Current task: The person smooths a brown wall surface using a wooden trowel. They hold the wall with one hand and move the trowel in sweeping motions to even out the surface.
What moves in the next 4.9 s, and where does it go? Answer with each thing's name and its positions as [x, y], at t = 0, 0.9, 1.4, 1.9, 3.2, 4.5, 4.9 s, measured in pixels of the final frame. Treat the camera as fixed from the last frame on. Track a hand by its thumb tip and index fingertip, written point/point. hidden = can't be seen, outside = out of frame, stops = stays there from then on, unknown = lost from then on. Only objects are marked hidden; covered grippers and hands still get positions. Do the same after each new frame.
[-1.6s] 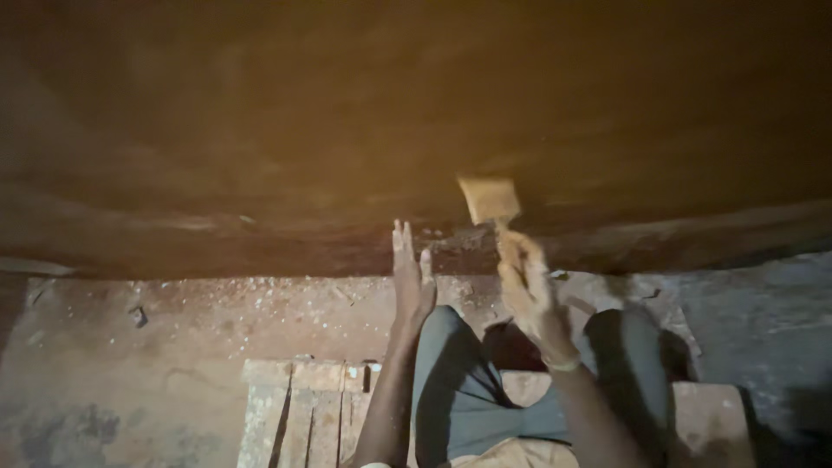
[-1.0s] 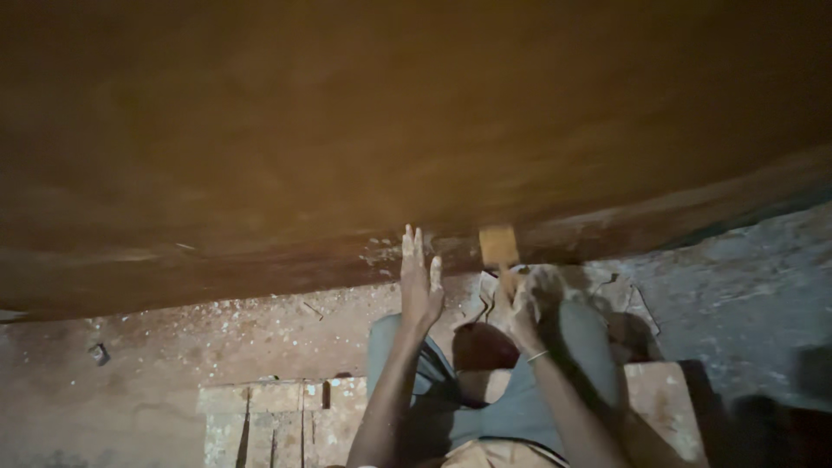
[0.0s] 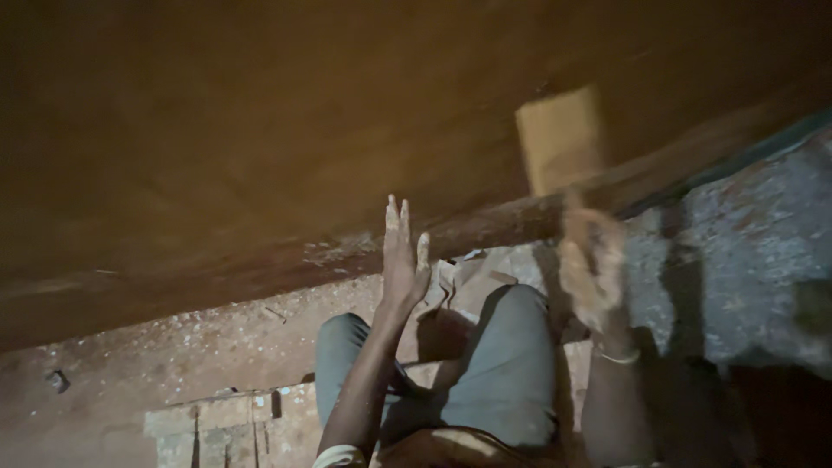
wide flat paintbrush with wooden handle: [567, 169] [688, 151] [645, 205] [595, 162] [435, 171] [467, 177] [507, 170]
left hand: [425, 237]/[403, 200] [446, 240]/[424, 205] [473, 237]/[453, 200] [446, 232]/[419, 191] [354, 142]/[324, 112] [342, 151]/[307, 119] [333, 153]/[297, 120]
right hand: [570, 253]/[580, 225] [657, 233]/[681, 207] [646, 239]/[662, 223] [585, 220]/[606, 202] [463, 246]/[459, 201] [469, 223]/[476, 203] [528, 234]/[529, 197]

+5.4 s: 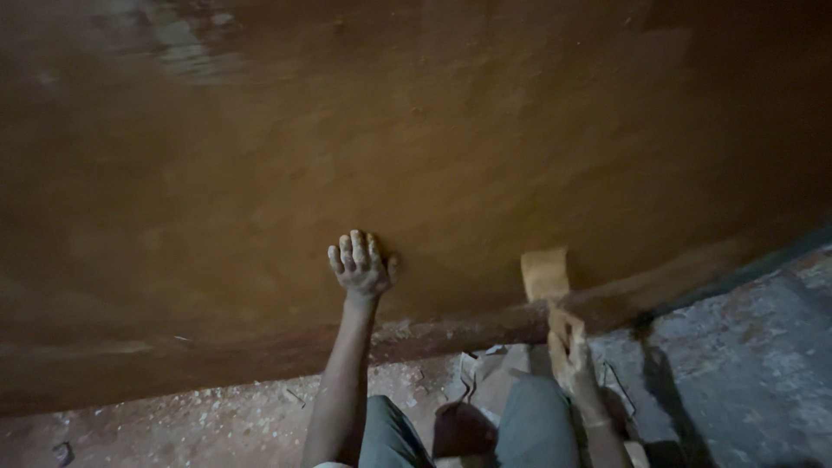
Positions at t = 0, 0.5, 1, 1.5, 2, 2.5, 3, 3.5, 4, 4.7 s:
wide flat paintbrush with wooden handle: [547, 289] [574, 275] [646, 283] [447, 301] [677, 276] [482, 277] [635, 246] [580, 244] [506, 236] [639, 230]
right hand: [558, 331]/[561, 318] [563, 319]/[565, 306] [627, 340]/[624, 320] [473, 348]/[459, 331] [642, 316]/[645, 311] [519, 338]/[511, 305] [629, 298]/[618, 296] [593, 317]/[590, 276] [550, 298]/[533, 293] [632, 309]/[635, 275]

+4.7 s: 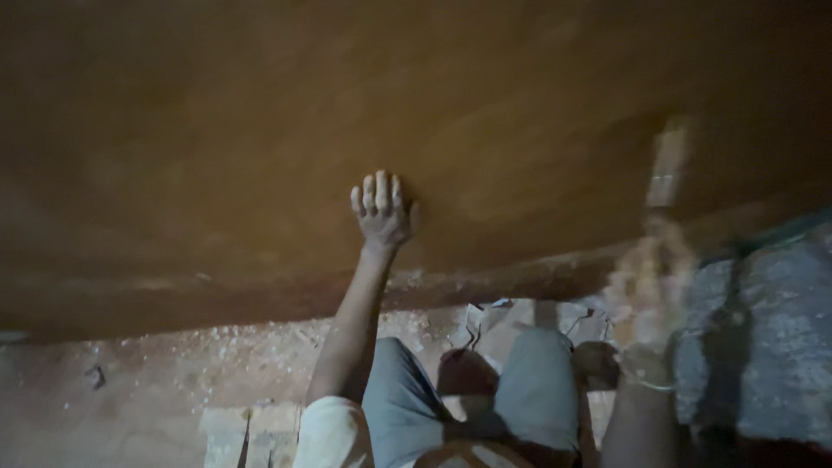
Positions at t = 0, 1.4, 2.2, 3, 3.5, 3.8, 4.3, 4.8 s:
wide flat paintbrush with wooden handle: [664, 186] [452, 291] [391, 271] [352, 233] [319, 248] [454, 259] [291, 258] [390, 262]
left hand: [417, 198]/[395, 172] [451, 291]/[455, 293] [392, 289]/[393, 283] [359, 264]/[368, 254] [354, 284]/[329, 263] [434, 302]/[428, 272] [322, 296]/[302, 277] [394, 302]/[381, 283]
right hand: [646, 263]/[654, 231] [525, 151]/[532, 105] [521, 151]/[531, 110] stops

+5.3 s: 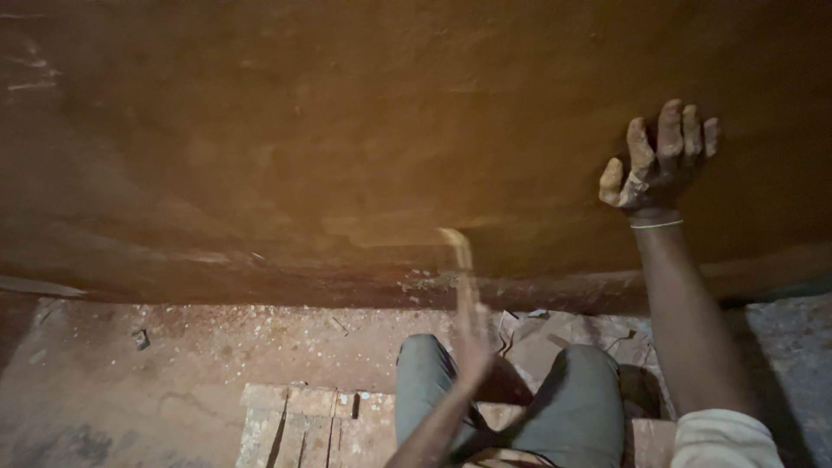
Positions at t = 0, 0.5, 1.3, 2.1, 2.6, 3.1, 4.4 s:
wide flat paintbrush with wooden handle: [464, 263] [375, 253] [429, 230] [426, 211] [445, 198] [303, 217] [502, 301]
left hand: [479, 304]/[466, 278] [391, 297]/[384, 284] [437, 280]/[423, 259] [432, 271]/[425, 243] [462, 270]/[439, 236] [338, 268]/[320, 244] [511, 319]/[509, 295]

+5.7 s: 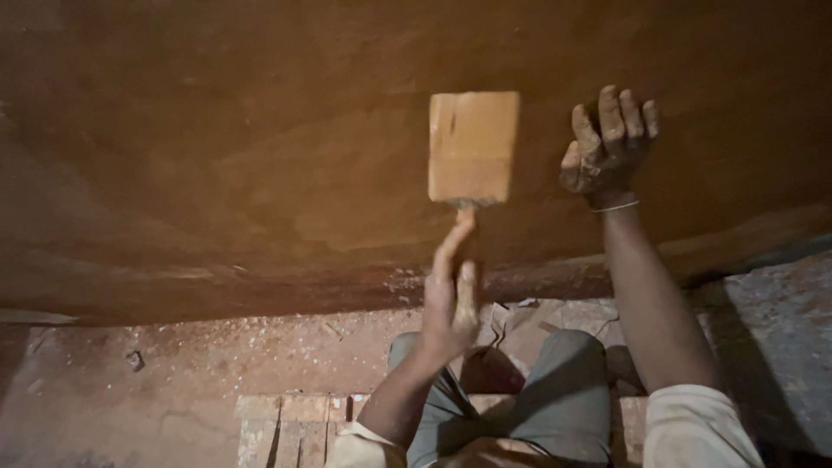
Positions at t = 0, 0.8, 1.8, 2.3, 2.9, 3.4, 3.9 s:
wide flat paintbrush with wooden handle: [469, 172] [430, 171] [383, 177] [399, 299] [348, 190] [335, 247] [333, 261]
left hand: [468, 264]/[468, 225] [424, 271]/[424, 232] [389, 267]/[387, 234] [402, 316]/[403, 303] [351, 251]/[352, 226] [336, 290]/[337, 268] [335, 297]/[336, 280]
right hand: [577, 142]/[576, 107] [581, 141]/[587, 105] [587, 141]/[594, 106] [588, 141]/[597, 104] [593, 139]/[604, 101] [591, 137]/[601, 99] [596, 135]/[611, 98]

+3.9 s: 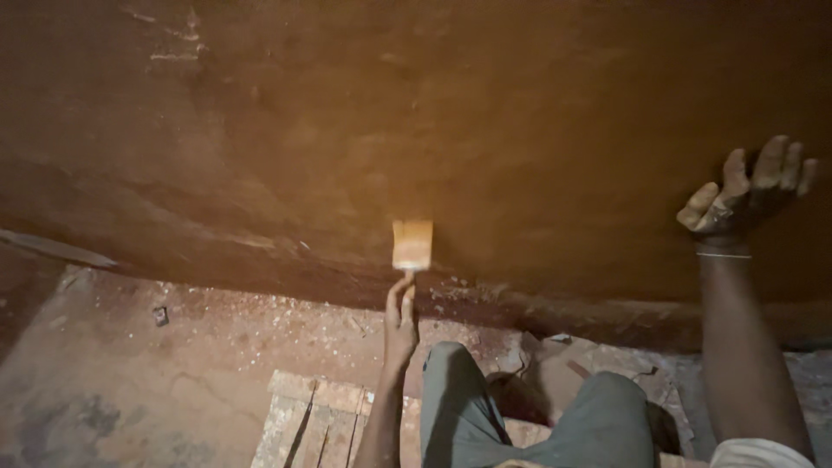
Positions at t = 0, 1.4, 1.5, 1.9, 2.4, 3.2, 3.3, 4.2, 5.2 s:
wide flat paintbrush with wooden handle: [412, 256] [375, 242] [385, 245] [623, 273] [392, 274] [583, 276] [514, 273] [672, 290] [483, 226]
left hand: [409, 291]/[410, 275] [403, 282]/[374, 261] [423, 286]/[395, 263] [607, 335]/[603, 298] [423, 316]/[402, 295] [567, 321]/[561, 298] [505, 319]/[494, 296] [673, 349]/[661, 312] [524, 286]/[489, 253]
right hand: [712, 183]/[737, 151] [701, 184]/[719, 150] [699, 185]/[715, 150] [694, 184]/[709, 151] stops

